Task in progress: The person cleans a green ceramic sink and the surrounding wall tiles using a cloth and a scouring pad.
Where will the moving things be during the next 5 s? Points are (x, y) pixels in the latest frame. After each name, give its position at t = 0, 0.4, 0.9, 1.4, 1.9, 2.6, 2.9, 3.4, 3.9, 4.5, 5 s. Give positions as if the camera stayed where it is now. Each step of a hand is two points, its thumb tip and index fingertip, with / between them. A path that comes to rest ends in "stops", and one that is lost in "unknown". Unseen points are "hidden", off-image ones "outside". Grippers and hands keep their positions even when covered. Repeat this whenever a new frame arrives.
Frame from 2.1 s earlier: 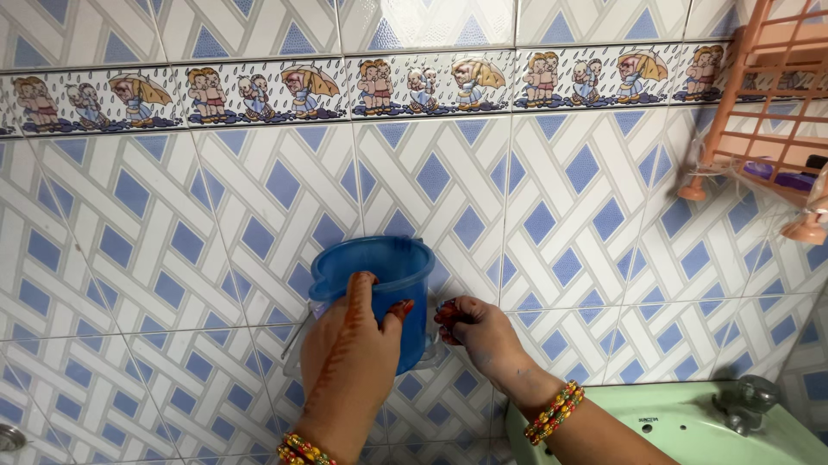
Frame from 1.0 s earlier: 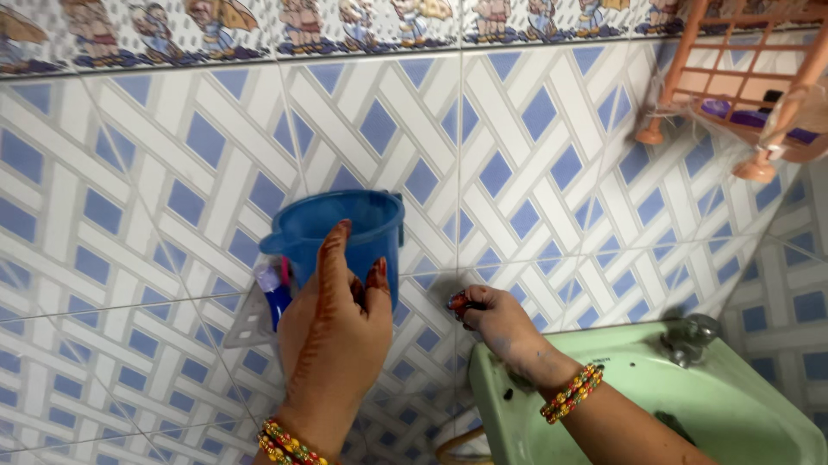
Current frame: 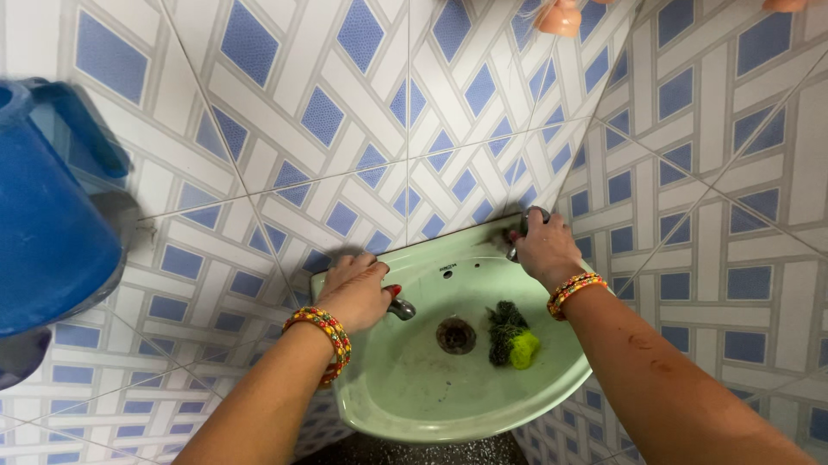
blue plastic mug: (45, 213) (45, 213) (45, 213) (45, 213) (45, 213) (45, 213) (45, 213) (45, 213) (45, 213) (45, 213) (69, 196)
steel scouring pad with green cloth: (511, 337) (511, 337) (511, 337) (511, 337) (482, 336) (506, 335) (406, 389) (436, 394) (470, 396) (315, 232) outside
left hand: (394, 292)/(385, 273) (381, 279)/(377, 277) (374, 283)/(377, 276) (373, 280)/(376, 275) (373, 276)/(377, 273) (373, 280)/(378, 274) (380, 278)/(382, 275) (382, 281)/(383, 278) (390, 296)/(383, 263) outside outside
right hand: (516, 237)/(535, 217) (508, 218)/(529, 214) (508, 232)/(517, 217) (504, 222)/(529, 217) (464, 354)/(476, 330) (508, 355)/(501, 328) (410, 401)/(405, 391) (431, 399)/(438, 402) (469, 399)/(474, 397) (370, 244)/(351, 224) (150, 98)/(111, 36)

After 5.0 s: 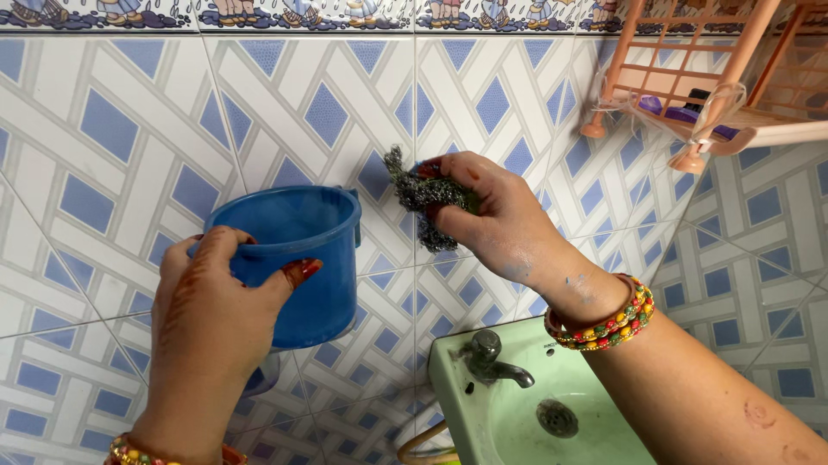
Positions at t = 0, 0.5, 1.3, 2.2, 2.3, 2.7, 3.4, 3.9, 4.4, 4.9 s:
blue plastic mug: (291, 262) (475, 223) (535, 302) (532, 301) (517, 306) (486, 301) (331, 224) (296, 260) (292, 265) (264, 278)
steel scouring pad with green cloth: (433, 201) (497, 275) (553, 340) (552, 334) (545, 313) (597, 247) (478, 350) (473, 342) (473, 338) (474, 356)
left hand: (315, 268)/(247, 239) (463, 302)/(445, 240) (524, 347)/(522, 307) (525, 350)/(520, 310) (508, 347)/(504, 313) (474, 348)/(469, 322) (377, 257)/(313, 226) (330, 262)/(259, 244) (310, 277)/(207, 209) (462, 319)/(430, 259)
right hand: (442, 218)/(419, 180) (454, 287)/(429, 267) (509, 352)/(498, 341) (517, 331)/(485, 316) (533, 297)/(506, 286) (598, 225)/(579, 229) (460, 353)/(450, 329) (459, 355)/(461, 327) (463, 364)/(461, 339) (465, 384)/(460, 356)

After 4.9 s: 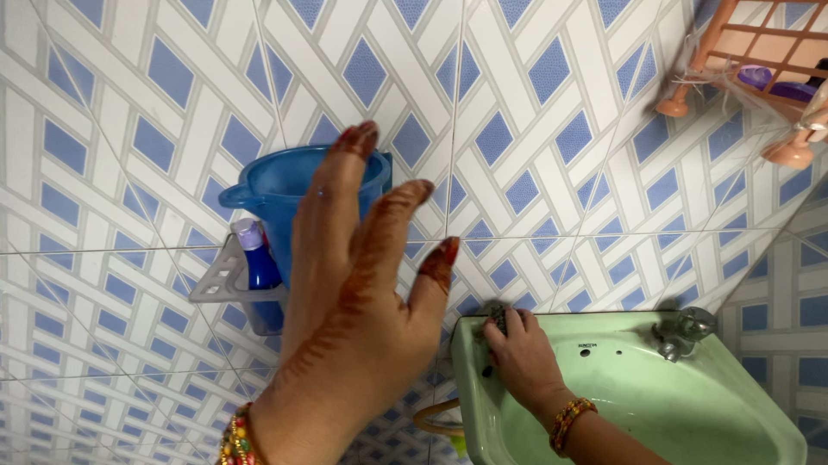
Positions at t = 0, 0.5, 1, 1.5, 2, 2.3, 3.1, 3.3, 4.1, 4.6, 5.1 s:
steel scouring pad with green cloth: (499, 323) (511, 388) outside (535, 462) outside outside (553, 458) (556, 446) (631, 418) (575, 416) (558, 404)
left hand: (452, 254)/(425, 188) (528, 312)/(526, 281) (514, 342)/(513, 323) (530, 371)/(539, 325) (519, 349)/(524, 342) (524, 344)/(523, 342) (532, 335)/(528, 333) (526, 328)/(523, 328) (522, 311)/(523, 311) stops
right hand: (491, 351)/(490, 324) (457, 334)/(452, 315) outside (523, 457)/outside outside outside (535, 460)/outside outside/(544, 442) (641, 463)/(623, 420) (599, 458)/(571, 424) (566, 445)/(546, 420)

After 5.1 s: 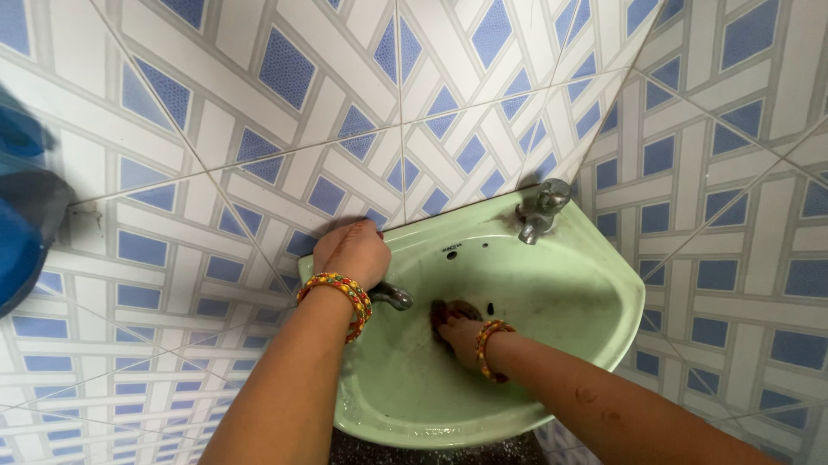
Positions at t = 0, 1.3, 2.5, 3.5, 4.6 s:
steel scouring pad with green cloth: (448, 320) (463, 247) (468, 237) (471, 286) (415, 381)
right hand: (460, 358)/(440, 339) (451, 274)/(440, 240) (470, 271)/(464, 230) (428, 325)/(465, 280) (421, 419)/(421, 399)

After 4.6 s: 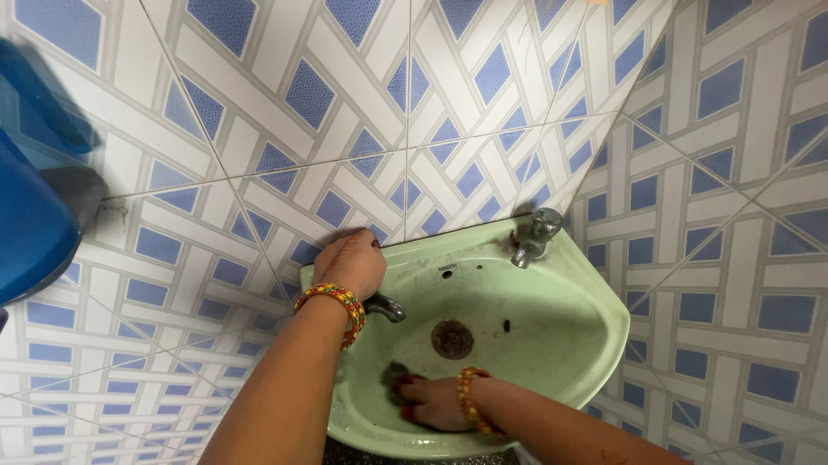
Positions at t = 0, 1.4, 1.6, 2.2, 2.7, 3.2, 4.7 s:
steel scouring pad with green cloth: (402, 386) (338, 309) (327, 328) (329, 385) (357, 411) (456, 437) (586, 290)
left hand: (371, 245)/(372, 246) (279, 254)/(288, 250) (259, 258)/(269, 262) (328, 301)/(324, 270) (372, 310)/(364, 253) (366, 290)/(373, 253) (365, 260)/(357, 267)
right hand: (405, 421)/(406, 404) (290, 333)/(286, 278) (305, 384)/(314, 321) (318, 415)/(314, 351) (312, 435)/(315, 388) outside/(421, 422) (578, 311)/(594, 278)

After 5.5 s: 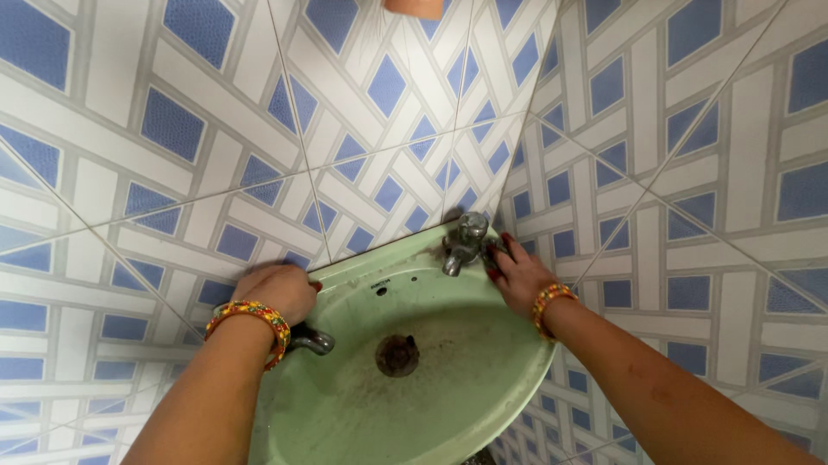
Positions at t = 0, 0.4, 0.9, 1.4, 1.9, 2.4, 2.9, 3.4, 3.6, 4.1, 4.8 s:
steel scouring pad with green cloth: (498, 256) (498, 247) (492, 247) (460, 223) (460, 217) (452, 218) (365, 294) (359, 296) (374, 273) (353, 288) (382, 311)
left hand: (315, 286)/(296, 290) (314, 280)/(299, 288) (315, 283)/(298, 291) (314, 283)/(305, 291) (311, 285)/(302, 295) (312, 277)/(307, 283) (309, 284)/(307, 288) (309, 280)/(305, 286) (305, 280)/(305, 282) (306, 276)/(302, 277) (301, 273)/(296, 276)
right hand: (493, 275)/(490, 249) (491, 264)/(489, 241) (487, 270)/(487, 251) (466, 240)/(465, 214) (452, 236)/(458, 217) (458, 217)/(459, 210) (349, 323)/(341, 291) (342, 340)/(338, 292) (368, 303)/(355, 269) (337, 332)/(328, 301) (373, 342)/(388, 303)

